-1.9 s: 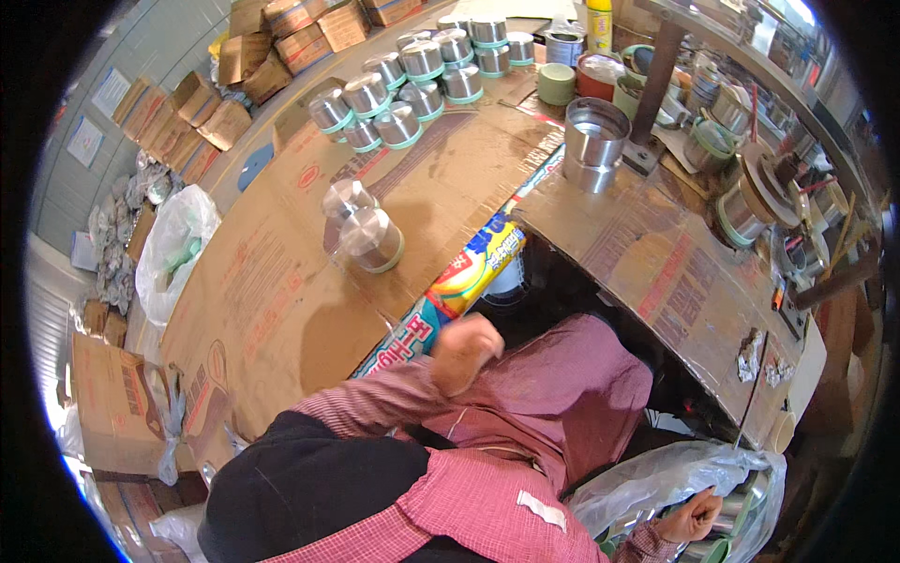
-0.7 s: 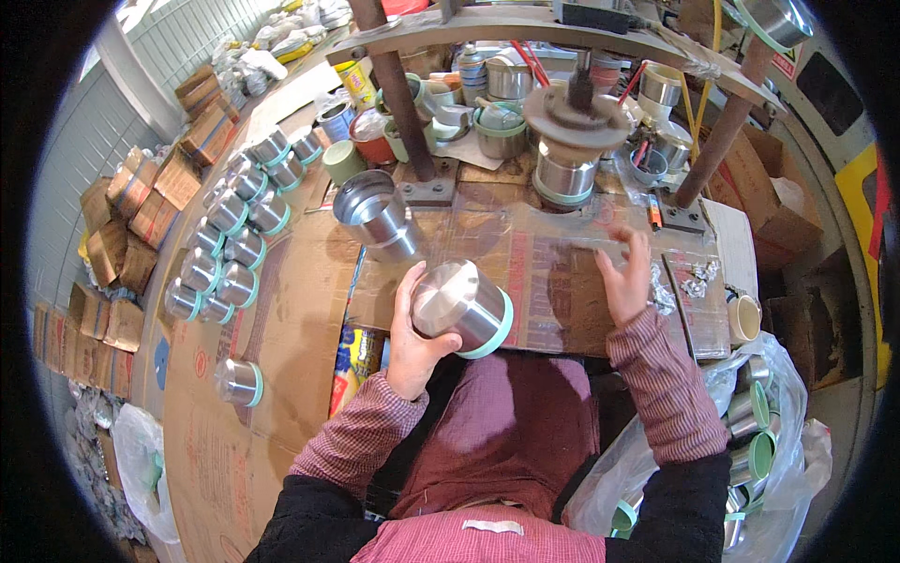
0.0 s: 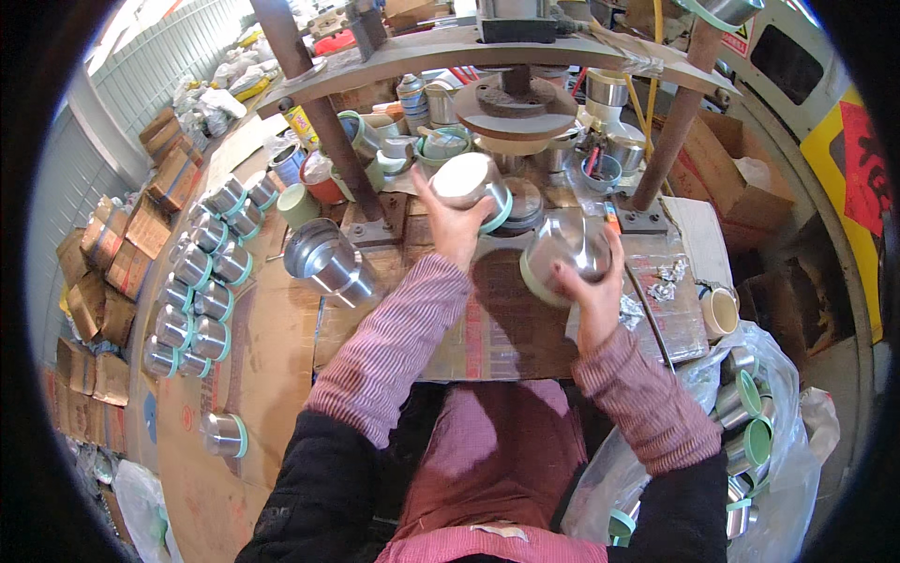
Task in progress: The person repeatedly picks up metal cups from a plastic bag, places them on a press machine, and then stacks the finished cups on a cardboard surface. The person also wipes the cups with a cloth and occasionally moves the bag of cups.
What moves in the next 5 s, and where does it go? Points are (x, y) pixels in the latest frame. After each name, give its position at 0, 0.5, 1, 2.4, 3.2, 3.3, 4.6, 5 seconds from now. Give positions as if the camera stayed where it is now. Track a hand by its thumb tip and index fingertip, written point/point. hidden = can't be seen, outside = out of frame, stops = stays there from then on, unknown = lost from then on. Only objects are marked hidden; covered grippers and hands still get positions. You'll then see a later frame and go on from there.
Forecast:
steel cup with green rim: (565, 256) (594, 351) (576, 373) hidden hidden hidden hidden hidden
steel cup with green rim: (471, 190) (514, 192) (514, 192) (514, 192) (510, 180) (515, 184) (757, 505) (767, 516)
steel cup with green rim: (224, 434) (224, 434) (225, 428) (467, 317) (445, 223) (444, 217) (517, 195) (517, 195)
left hand: (494, 201)/(416, 169) (501, 283)/(463, 224) (243, 433)/(210, 404) (453, 340)/(409, 259) (454, 248)/(385, 206) (454, 239)/(384, 202) (487, 418)/(484, 440) (551, 426)/(560, 422)
right hand: (554, 268)/(602, 228) (578, 382)/(630, 319) (555, 403)/(602, 336) (741, 468)/(761, 453) (487, 196)/(552, 148) (490, 194)/(558, 148) (756, 512)/(776, 511) (766, 520)/(774, 528)

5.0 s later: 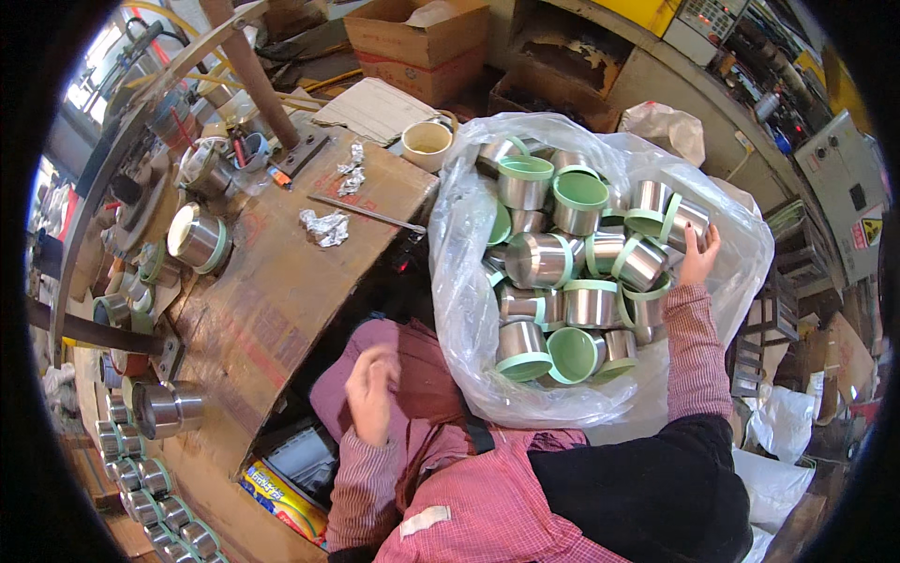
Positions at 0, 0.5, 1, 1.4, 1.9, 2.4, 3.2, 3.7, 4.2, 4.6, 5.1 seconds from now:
steel cup with green rim: (198, 239) (198, 239) (198, 239) (198, 239) (198, 239) (196, 227) (579, 241) (590, 252) hidden hidden hidden
clear plastic bag of cups: (584, 267) (592, 273) (568, 266) (553, 261) (537, 221) (537, 221) (563, 263) (548, 218) (599, 218) (615, 268) (701, 204)
left hand: (380, 358)/(388, 347) (498, 302)/(501, 276) (533, 335)/(539, 306) (461, 350)/(458, 321) (384, 425)/(396, 432) (395, 419)/(400, 419) (447, 333)/(473, 315) (489, 333)/(495, 326) (420, 351)/(432, 342) (441, 404)/(442, 410) (584, 248)/(567, 262)
right hand: (688, 228)/(707, 226) (726, 278)/(740, 267) (613, 255)/(623, 231) (549, 249)/(547, 209) (249, 252)/(249, 190) (191, 248)/(218, 178) (577, 261)/(578, 229) (588, 260)/(592, 246) (628, 396)/(686, 386) (631, 465)/(638, 465) (581, 352)/(588, 327)

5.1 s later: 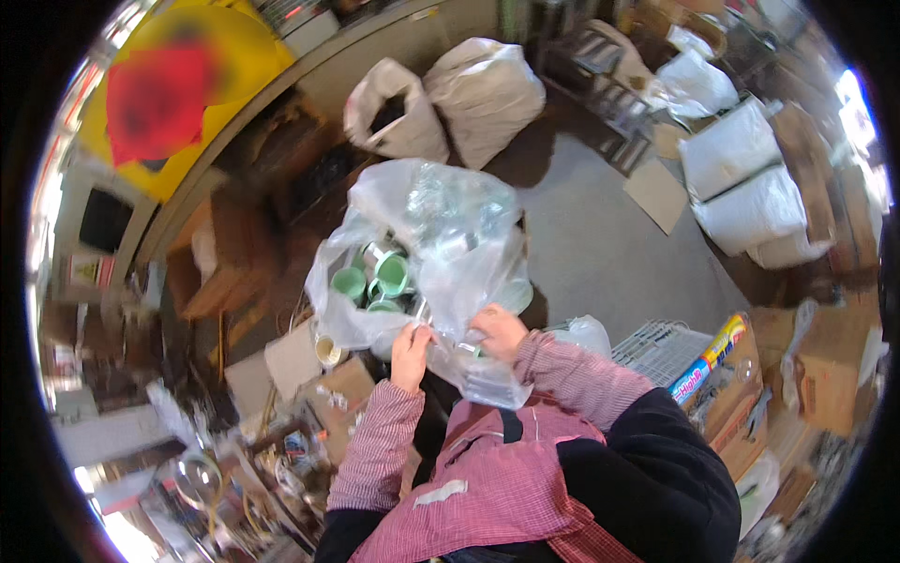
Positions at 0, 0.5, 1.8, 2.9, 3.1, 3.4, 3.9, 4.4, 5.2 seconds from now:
clear plastic bag of cups: (425, 274) (451, 244) (451, 251) (501, 169) (480, 169) (482, 159) (518, 176) (572, 170) (733, 165)
brown cardboard box: hidden (520, 273) (520, 273) hidden hidden hidden (521, 203) (550, 186) (720, 169)
left hand: (422, 329)/(427, 336) (409, 296)/(414, 292) (337, 269)/(343, 287) (465, 224)/(478, 225) (451, 251)/(460, 242) (500, 279)/(488, 247) (482, 258)/(483, 261) (491, 241)/(480, 241) (618, 182)/(610, 179)
right hand: (481, 340)/(471, 328) (439, 327)/(447, 297) (521, 329)/(514, 345) (522, 230)/(523, 221) (477, 241)/(488, 229) (466, 227)/(476, 220) (508, 186)/(515, 145) (548, 168)/(546, 182) (683, 132)/(674, 150)

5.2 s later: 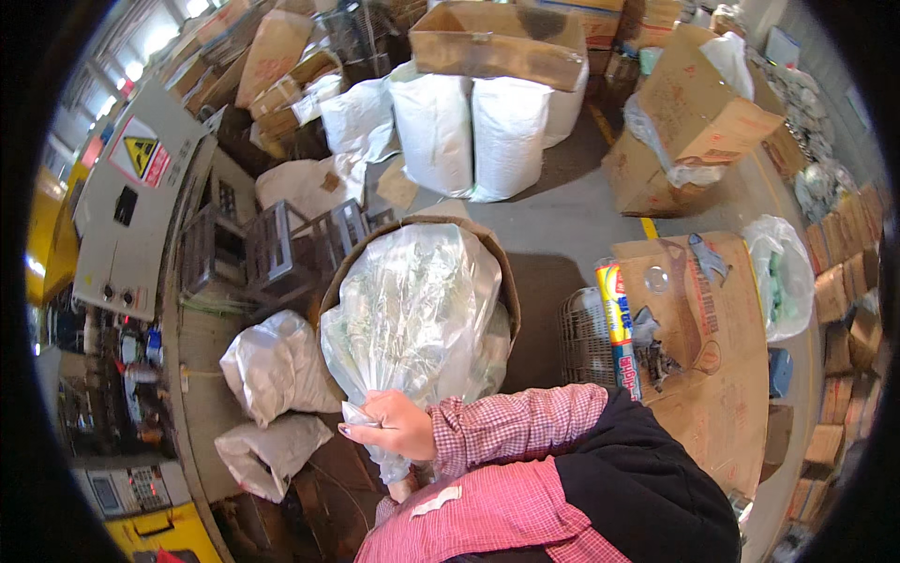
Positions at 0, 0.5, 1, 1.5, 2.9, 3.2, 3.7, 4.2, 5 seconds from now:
clear plastic bag of cups: (415, 324) (462, 176) (488, 176) (492, 194) hidden hidden (507, 194) (483, 203) (475, 182)
brown cardboard box: (422, 296) (476, 178) (500, 206) (516, 227) hidden hidden (551, 215) (551, 215) hidden
left hand: (389, 422)/(385, 409) (424, 244)/(436, 247) (470, 246)/(470, 244) (455, 240)/(455, 240) (671, 84)/(672, 86) (678, 116)/(677, 118) (694, 159)/(690, 158) (652, 186)/(648, 186) (488, 220)/(456, 235)
right hand: (348, 434)/(367, 435) (440, 232)/(447, 235) (434, 285)/(445, 259) (535, 287)/(535, 303) (639, 167)/(635, 175) (665, 135)/(659, 141) (604, 211)/(595, 212) (491, 212)/(464, 215) (485, 126)/(467, 121)

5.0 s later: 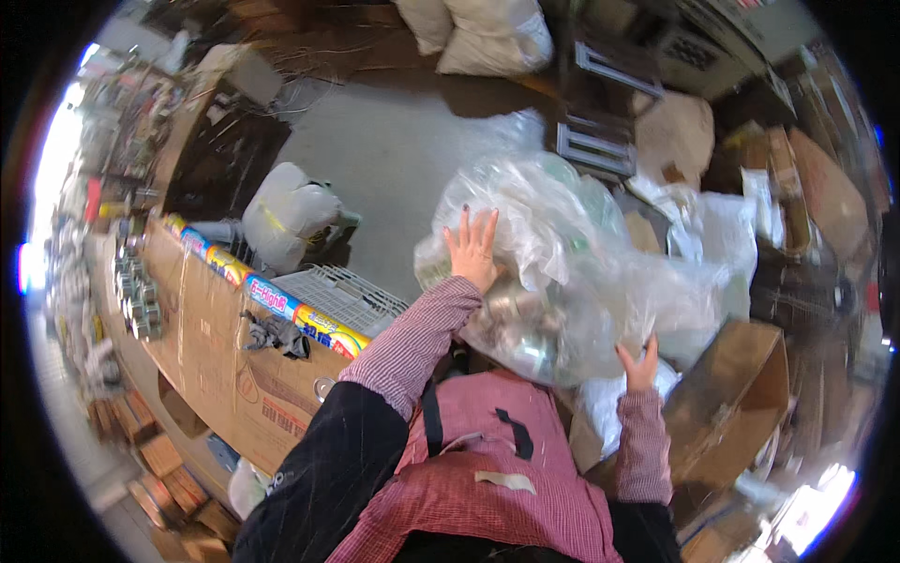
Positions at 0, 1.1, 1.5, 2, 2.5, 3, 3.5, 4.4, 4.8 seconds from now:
clear plastic bag of cups: (541, 267) (522, 230) (448, 159) (328, 66) (283, 49) (287, 51) (303, 83) (326, 62) (305, 61)
brown cardboard box: hidden (440, 228) (387, 182) (285, 100) (321, 68) hidden hidden hidden hidden
left hand: (504, 268)/(501, 215) (453, 254)/(463, 252) (379, 199)/(393, 197) (277, 147)/(275, 138) (218, 115)/(223, 108) (258, 79)/(248, 62) (301, 123)/(272, 130) (301, 78)/(307, 74) (279, 106)/(279, 106)
right hand: (621, 346)/(642, 332) (621, 224)/(620, 223) (581, 144)/(584, 146) (470, 16)/(466, 16) outside (298, 43)/(297, 43) (367, 87)/(377, 81) (336, 8)/outside (275, 56)/(271, 62)

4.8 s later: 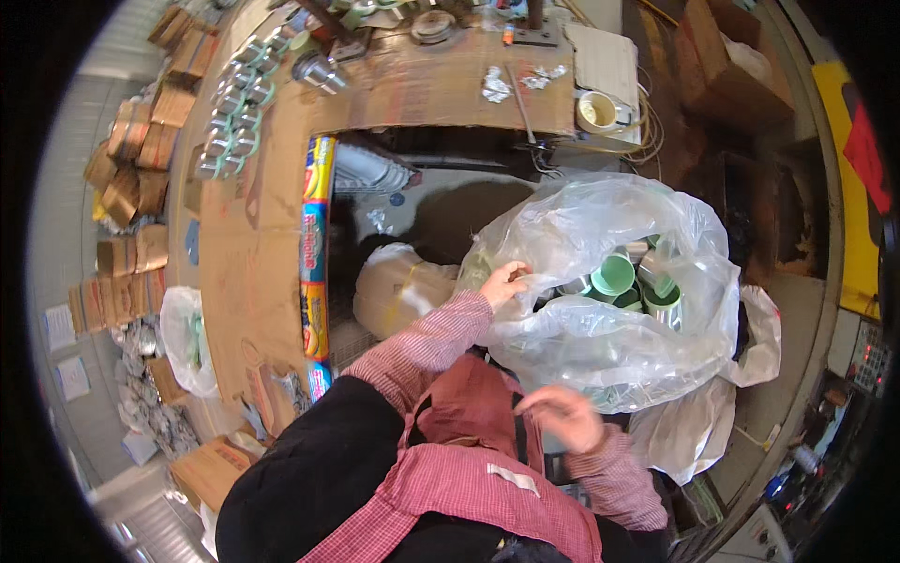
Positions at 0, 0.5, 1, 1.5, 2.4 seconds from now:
clear plastic bag of cups: (607, 289) (594, 289) (600, 210) stops
left hand: (527, 291)/(533, 271) (448, 288)/(453, 275) (410, 198)/(420, 192) (385, 204)/(395, 206) (377, 138)/(420, 149)
right hand: (548, 414)/(542, 403) (439, 418)/(437, 406) (386, 234)/(375, 230) (359, 194)/(359, 196) (394, 108)/(395, 106)

